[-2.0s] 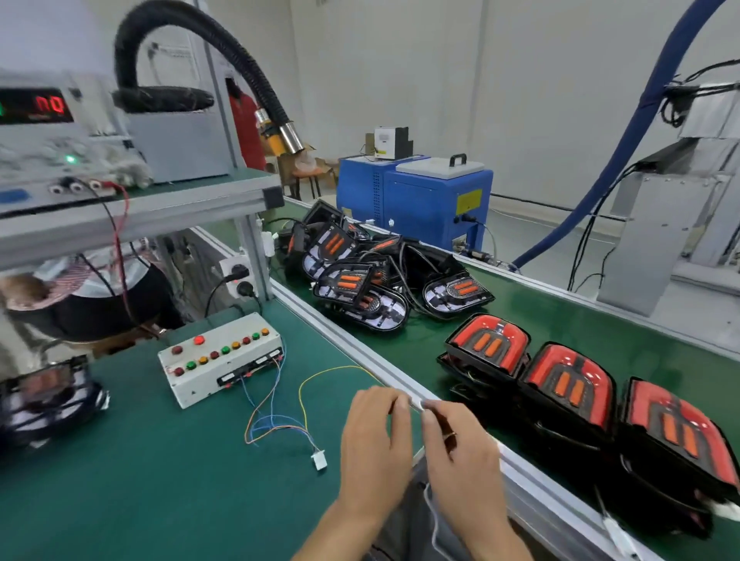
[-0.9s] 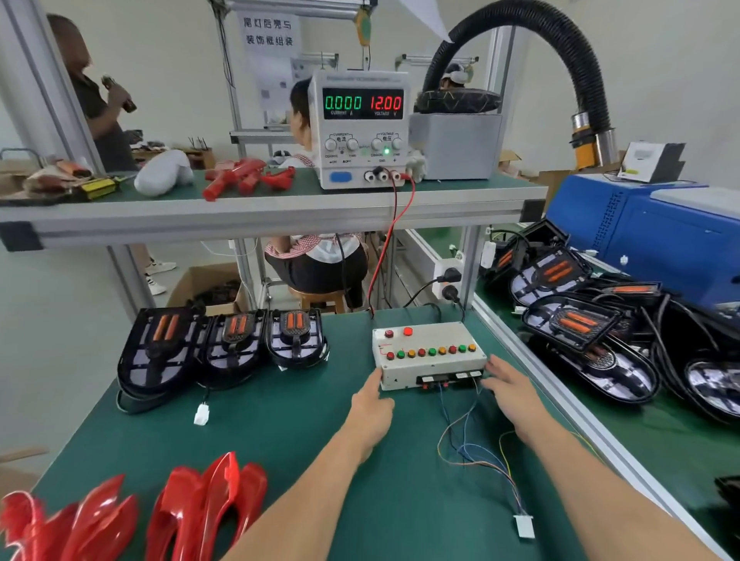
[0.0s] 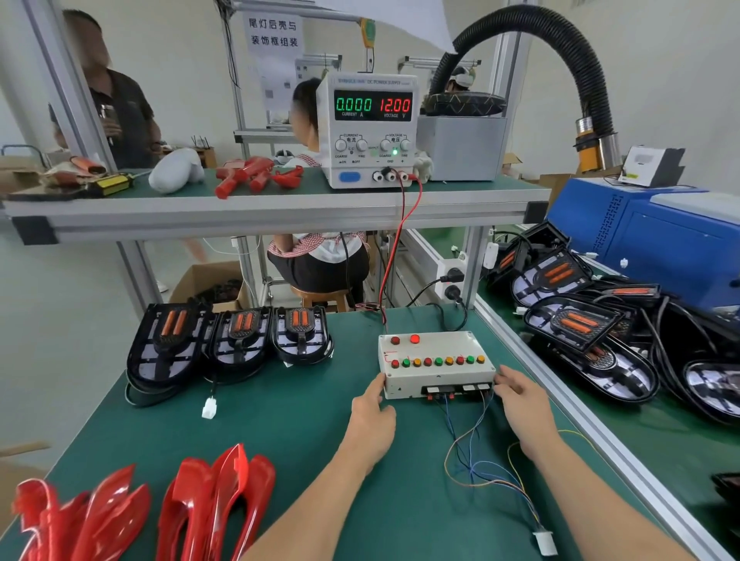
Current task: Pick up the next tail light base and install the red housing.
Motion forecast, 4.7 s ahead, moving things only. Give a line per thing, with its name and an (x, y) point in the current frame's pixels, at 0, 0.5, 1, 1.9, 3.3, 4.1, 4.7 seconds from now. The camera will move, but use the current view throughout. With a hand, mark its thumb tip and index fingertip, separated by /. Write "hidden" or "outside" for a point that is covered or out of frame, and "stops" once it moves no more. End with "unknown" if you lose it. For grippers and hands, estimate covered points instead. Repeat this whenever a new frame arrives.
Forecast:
black tail light base with cable: (169, 341) (169, 341) (169, 341) (163, 342) (358, 403) (392, 514) (370, 536)
curved red housing piece: (191, 503) (191, 503) (191, 503) (191, 503) (191, 503) (191, 503) (204, 515)
left hand: (382, 412)/(385, 370) (362, 437)/(363, 411) (256, 390)/(267, 388) (131, 377)/(132, 387) (292, 407)/(306, 443) (325, 474)/(311, 510) (258, 475)/(232, 433)
right hand: (497, 389)/(499, 368) (445, 387)/(436, 373) (319, 478)/(305, 468) (316, 482)/(299, 479) (406, 463)/(379, 482) outside outside

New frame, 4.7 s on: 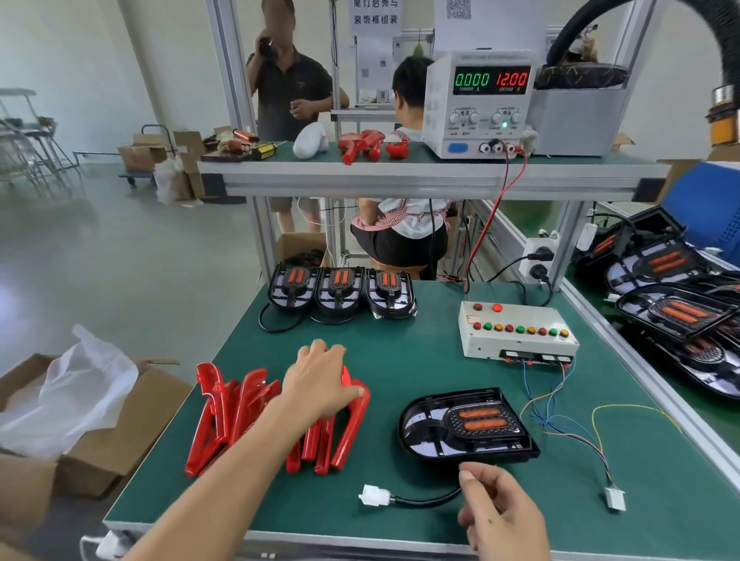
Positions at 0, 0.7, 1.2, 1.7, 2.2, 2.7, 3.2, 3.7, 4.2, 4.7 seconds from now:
black tail light base with cable: (466, 427) (466, 427) (466, 427) (468, 429) (460, 427) (458, 426) (451, 423) (447, 429) stops
curved red housing piece: (318, 411) (399, 345) (414, 346) (448, 368) (447, 394) (451, 393) (443, 388) (441, 394) stops
left hand: (362, 386)/(341, 354) (405, 335)/(385, 295) (414, 342)/(379, 316) (412, 417)/(387, 423) (400, 422)/(399, 411) (429, 383)/(413, 395) (418, 385)/(420, 393) (420, 391)/(415, 390) (408, 377)/(416, 394) (408, 379)/(416, 395)
right hand: (454, 475)/(453, 474) (450, 413)/(443, 413) (458, 394)/(462, 398) (490, 385)/(493, 387) (494, 401)/(492, 397) (497, 409)/(496, 398) (492, 395)/(492, 390) (498, 392)/(473, 391) (498, 394)/(477, 383) (496, 394)/(475, 384)

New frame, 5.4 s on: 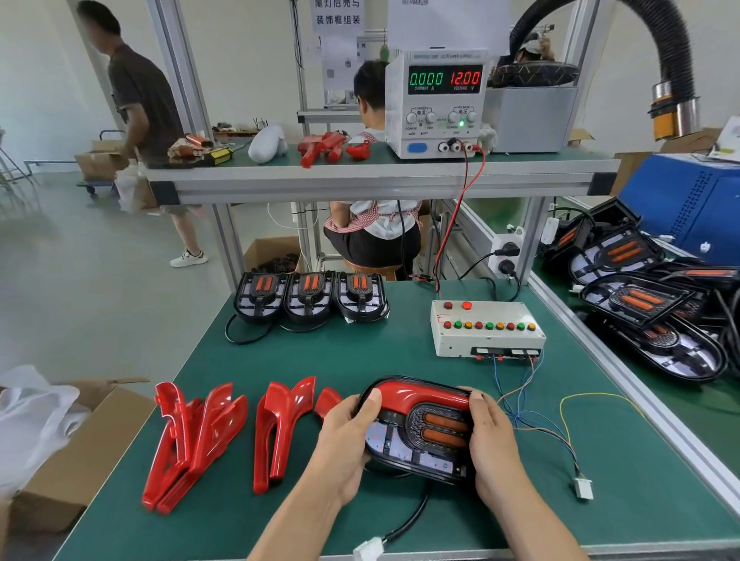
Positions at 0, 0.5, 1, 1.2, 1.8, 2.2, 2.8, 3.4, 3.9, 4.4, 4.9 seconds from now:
black tail light base with cable: (420, 429) (420, 429) (421, 430) (413, 436) (441, 412) (435, 417) (435, 417) (433, 419) stops
curved red housing piece: (419, 394) (418, 396) (417, 395) (412, 398) (459, 397) (452, 401) (453, 402) (452, 403) stops
curved red housing piece: (214, 418) (214, 418) (214, 418) (214, 418) (214, 418) (218, 417) (224, 416) (295, 336) (387, 388) (401, 400) (397, 408)
curved red housing piece: (225, 430) (225, 430) (225, 430) (225, 430) (225, 430) hidden hidden hidden (272, 379) (277, 383) (277, 383)
left hand: (381, 391)/(391, 406) (378, 394)/(390, 404) (365, 405)/(388, 412) (356, 408)/(365, 397) (378, 361)/(382, 370) (232, 393)/(225, 391) (224, 389)/(227, 405) (283, 317)/(294, 314) (367, 356)/(380, 341) (400, 357)/(395, 368) (402, 369)/(401, 371)
right hand: (472, 397)/(450, 393) (471, 393)/(449, 393) (471, 393)/(449, 400) (462, 407)/(447, 417) (463, 447)/(460, 430) (459, 436)/(461, 427) (458, 438)/(458, 426) (459, 439)/(459, 425) stops

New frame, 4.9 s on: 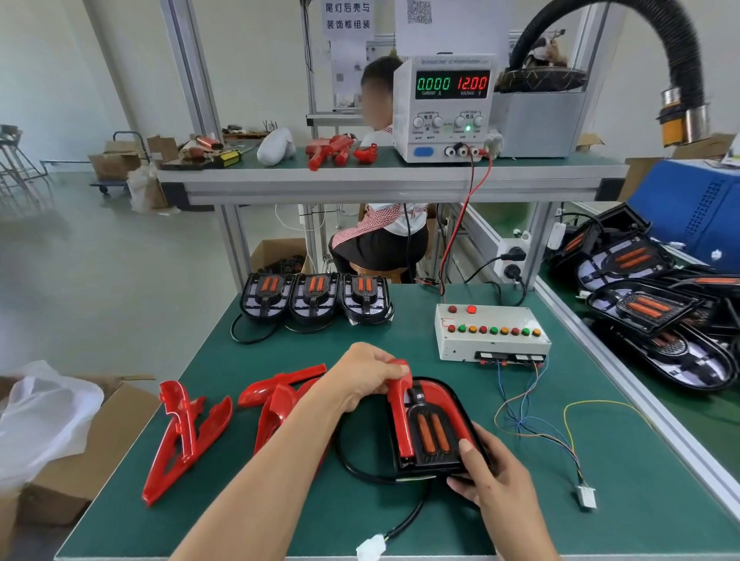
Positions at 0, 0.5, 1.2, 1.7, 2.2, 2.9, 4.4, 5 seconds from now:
black tail light base with cable: (434, 428) (437, 426) (429, 424) (432, 442) (437, 442) stops
curved red housing piece: (452, 412) (455, 410) (451, 411) (460, 435) (466, 440) stops
curved red housing piece: (399, 411) (407, 419) (400, 417) (404, 427) (409, 416) (412, 414) stops
left hand: (405, 372)/(404, 374) (411, 380)/(406, 380) (406, 385)/(393, 371) (422, 397)/(410, 373) (391, 418)/(399, 419) (410, 434)/(408, 406) (406, 439)/(403, 430) (406, 444)/(402, 429)
right hand: (461, 447)/(464, 426) (469, 443)/(469, 423) (452, 458)/(461, 434) (416, 366)/(422, 356) (417, 368)/(425, 383) (419, 365)/(434, 390) (418, 363)/(431, 387) (427, 367)/(431, 386)

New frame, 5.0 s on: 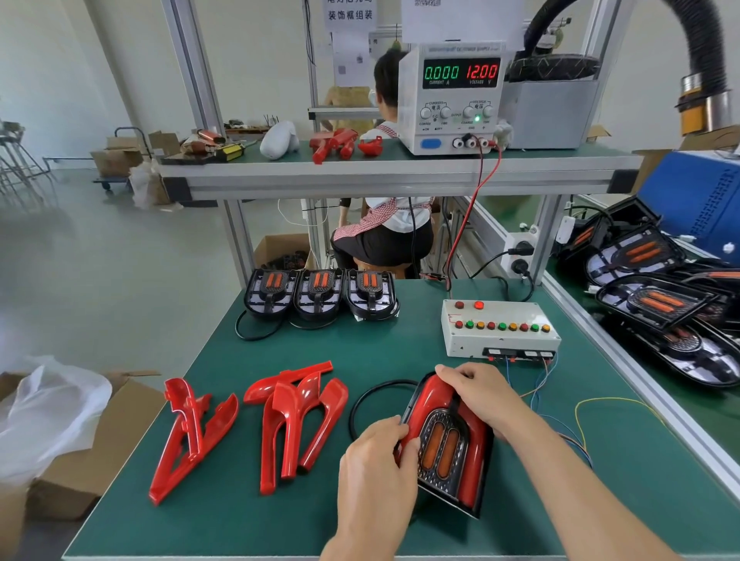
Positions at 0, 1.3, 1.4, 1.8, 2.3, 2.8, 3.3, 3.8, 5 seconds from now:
black tail light base with cable: (446, 444) (433, 432) (432, 430) (431, 441) (435, 444) (434, 443) (433, 436) (433, 433) (446, 435)
curved red housing piece: (475, 443) (455, 453) (455, 452) (454, 462) (457, 463) (455, 463) (456, 456) (456, 453) (476, 452)
left hand: (415, 442)/(411, 427) (399, 399)/(399, 396) (403, 394)/(399, 396) (403, 401)/(397, 402) (404, 403)/(399, 398) (396, 399)/(401, 398) (379, 400)/(397, 402) (370, 402)/(396, 398) (401, 400)/(408, 415)
right hand: (435, 364)/(439, 383) (471, 364)/(468, 379) (468, 367)/(466, 382) (449, 378)/(449, 376) (435, 390)/(440, 385) (439, 378)/(441, 379) (464, 383)/(451, 377) (461, 383)/(454, 372) (471, 371)/(456, 383)

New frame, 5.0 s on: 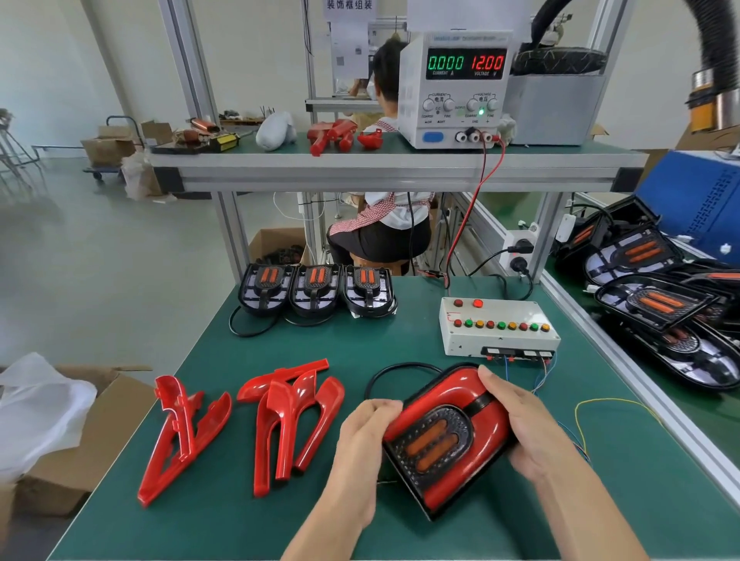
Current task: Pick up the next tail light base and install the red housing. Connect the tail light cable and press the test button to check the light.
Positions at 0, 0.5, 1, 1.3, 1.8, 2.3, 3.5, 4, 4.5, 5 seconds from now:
black tail light base with cable: (445, 437) (447, 441) (443, 436) (436, 429) (450, 438) (448, 422) (431, 429) stops
curved red housing piece: (475, 455) (480, 444) (475, 435) (470, 423) (486, 438) (484, 421) (476, 430) (507, 420) stops
curved red housing piece: (430, 399) (420, 412) (422, 407) (411, 407) (424, 407) (420, 397) (401, 413) stops
left hand: (399, 401)/(406, 416) (448, 371)/(442, 407) (439, 364)/(443, 395) (422, 360)/(439, 395) (445, 409)/(445, 400) (420, 418)/(425, 415) (393, 421)/(400, 440) (544, 434)/(533, 451) (607, 489)/(595, 482) (590, 425)/(573, 422)
right hand: (471, 372)/(456, 384) (457, 363)/(441, 372) (448, 362)/(437, 366) (459, 357)/(441, 360) (451, 366)/(447, 365) (480, 356)/(458, 366) (626, 470)/(588, 442) (636, 493)/(602, 487) (627, 513)/(614, 508) (575, 451)/(580, 450)

